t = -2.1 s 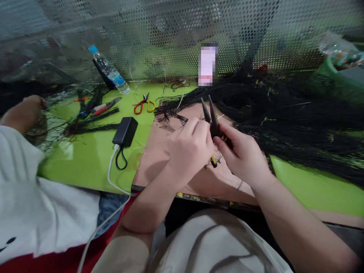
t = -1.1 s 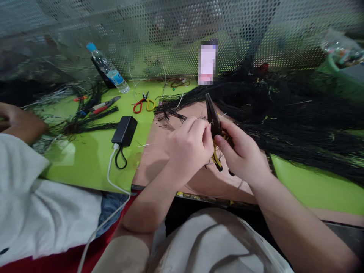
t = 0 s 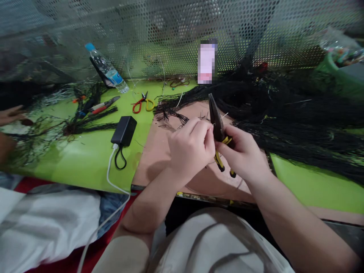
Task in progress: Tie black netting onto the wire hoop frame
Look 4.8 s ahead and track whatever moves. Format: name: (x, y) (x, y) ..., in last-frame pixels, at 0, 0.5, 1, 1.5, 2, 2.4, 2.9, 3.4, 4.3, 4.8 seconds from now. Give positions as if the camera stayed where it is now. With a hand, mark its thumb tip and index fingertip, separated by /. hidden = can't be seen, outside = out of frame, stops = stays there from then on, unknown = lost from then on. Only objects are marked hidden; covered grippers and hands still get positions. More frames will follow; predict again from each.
yellow-handled needle-nose pliers: (219, 132) (220, 132) (218, 132) (213, 125) (211, 133) (210, 137) (209, 139) (208, 137) (195, 141) (195, 143)
black netting on small wire ring: (209, 163) (210, 162) (209, 162) (206, 141) (209, 144) (211, 144) (210, 142) (205, 140) (198, 139) (200, 139)
left hand: (209, 127)/(210, 134) (209, 129)/(210, 136) (209, 128)/(208, 136) (199, 125)/(197, 104) (207, 129)/(210, 124) (207, 132)/(213, 133) (200, 153)/(210, 156) (201, 144)/(208, 142) (188, 132)/(191, 124) (188, 133)/(190, 128)
right hand: (213, 143)/(209, 138) (216, 141)/(211, 140) (213, 135)/(213, 139) (221, 131)/(213, 126) (218, 135)/(215, 127) (218, 139)/(214, 130) (218, 141)/(214, 132) (214, 140)/(210, 130) (205, 143)/(198, 134) (204, 145)/(199, 137)

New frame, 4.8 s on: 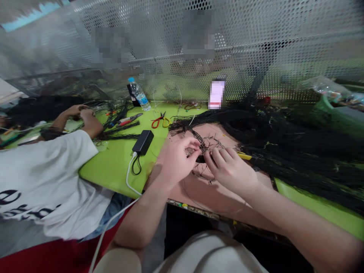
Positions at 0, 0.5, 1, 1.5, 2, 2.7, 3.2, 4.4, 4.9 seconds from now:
yellow-handled needle-nose pliers: (204, 159) (208, 155) (207, 156) (229, 137) (224, 135) (209, 135) (212, 125) (175, 163) (175, 163)
left hand: (199, 149)/(201, 145) (202, 162)/(207, 161) (197, 141)/(194, 136) (196, 142)/(193, 138) (207, 149)/(204, 143) (195, 148)/(195, 145) (167, 143)/(168, 140) (168, 144)/(170, 139) (181, 151)/(188, 151)
right hand: (211, 161)/(207, 153) (214, 159)/(211, 155) (213, 160)/(209, 155) (225, 141)/(222, 140) (220, 140)/(220, 143) (210, 140)/(212, 143) (207, 130)/(212, 136) (203, 184)/(201, 183) (225, 221)/(216, 219)

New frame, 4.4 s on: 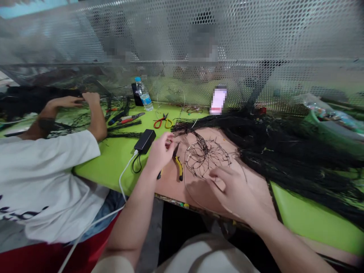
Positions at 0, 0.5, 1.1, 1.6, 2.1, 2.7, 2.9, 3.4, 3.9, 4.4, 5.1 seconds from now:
black netting on small wire ring: (207, 159) (211, 161) (219, 165) (239, 185) (241, 192) (237, 190) (232, 185) (239, 193) (276, 217) (268, 203) (258, 165)
large open silver wire hoop: (214, 180) (217, 180) (226, 180) (233, 193) (233, 201) (229, 197) (225, 194) (234, 201) (290, 206) (283, 183) (268, 155)
left hand: (173, 144)/(176, 139) (184, 152)/(190, 152) (191, 154)/(200, 151) (199, 179)/(211, 179) (205, 196)/(214, 197) (206, 208)/(216, 204) (209, 208)/(216, 200) (184, 149)/(186, 142) (202, 142)/(206, 141) (249, 151)/(251, 148) (231, 134)/(231, 140)
right hand: (207, 183)/(205, 183) (225, 221)/(216, 219) (244, 226)/(230, 223) (260, 221)/(249, 219) (261, 226)/(251, 216) (224, 217)/(218, 211) (225, 213)/(220, 211) (246, 224)/(235, 215) outside/(280, 272) (334, 269)/(306, 261) (323, 189)/(348, 177)

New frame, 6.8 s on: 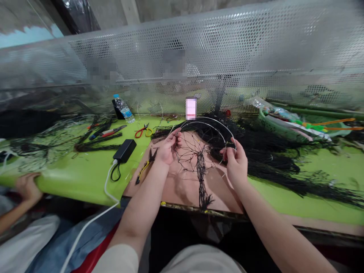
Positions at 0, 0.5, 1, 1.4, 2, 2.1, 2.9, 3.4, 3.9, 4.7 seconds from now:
black netting on small wire ring: (200, 152) (202, 151) (205, 151) (207, 150) (207, 150) (207, 150) (206, 150) (200, 146) stops
large open silver wire hoop: (205, 146) (207, 146) (208, 145) (209, 146) (209, 147) (208, 148) (207, 147) (201, 141) stops
left hand: (177, 137)/(178, 130) (180, 138)/(182, 130) (181, 137)/(181, 130) (184, 137)/(186, 133) (183, 139)/(183, 132) (183, 140)/(183, 132) (183, 140)/(182, 132) (176, 139)/(174, 131) stops
right hand: (228, 147)/(230, 138) (232, 147)/(229, 144) (229, 148)/(228, 143) (234, 146)/(230, 143) (233, 148)/(232, 143) (233, 148)/(232, 143) (233, 147)/(234, 140) (226, 144)/(227, 137) stops

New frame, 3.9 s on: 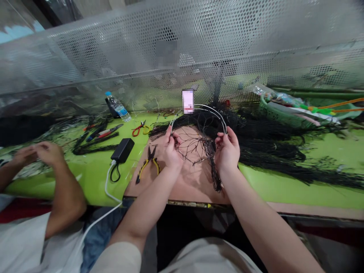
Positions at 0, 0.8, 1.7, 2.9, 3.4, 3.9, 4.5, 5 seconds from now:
left hand: (174, 136)/(170, 127) (173, 136)/(169, 129) (177, 135)/(176, 131) (177, 137)/(178, 134) stops

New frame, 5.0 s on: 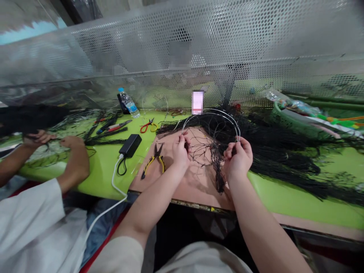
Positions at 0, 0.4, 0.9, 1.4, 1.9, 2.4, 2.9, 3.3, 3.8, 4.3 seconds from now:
black netting on small wire ring: (210, 143) (208, 145) (208, 142) (205, 141) (204, 143) (202, 146) (198, 149) stops
left hand: (184, 133)/(187, 133) (182, 133)/(186, 133) (183, 133)/(186, 134) (183, 133)/(185, 132) (184, 137)/(184, 135) (186, 140)/(185, 136) (179, 131)/(182, 136) (177, 130)/(177, 127) (177, 133)/(179, 129) (168, 129)/(169, 129)
right hand: (237, 141)/(239, 139) (234, 139)/(236, 138) (231, 132)/(232, 135) (236, 133)/(235, 134) (230, 136)/(231, 136) (229, 137)/(230, 137) (230, 136)/(227, 137) (238, 135)/(240, 131) (244, 139)/(242, 136) (230, 143)/(228, 138)

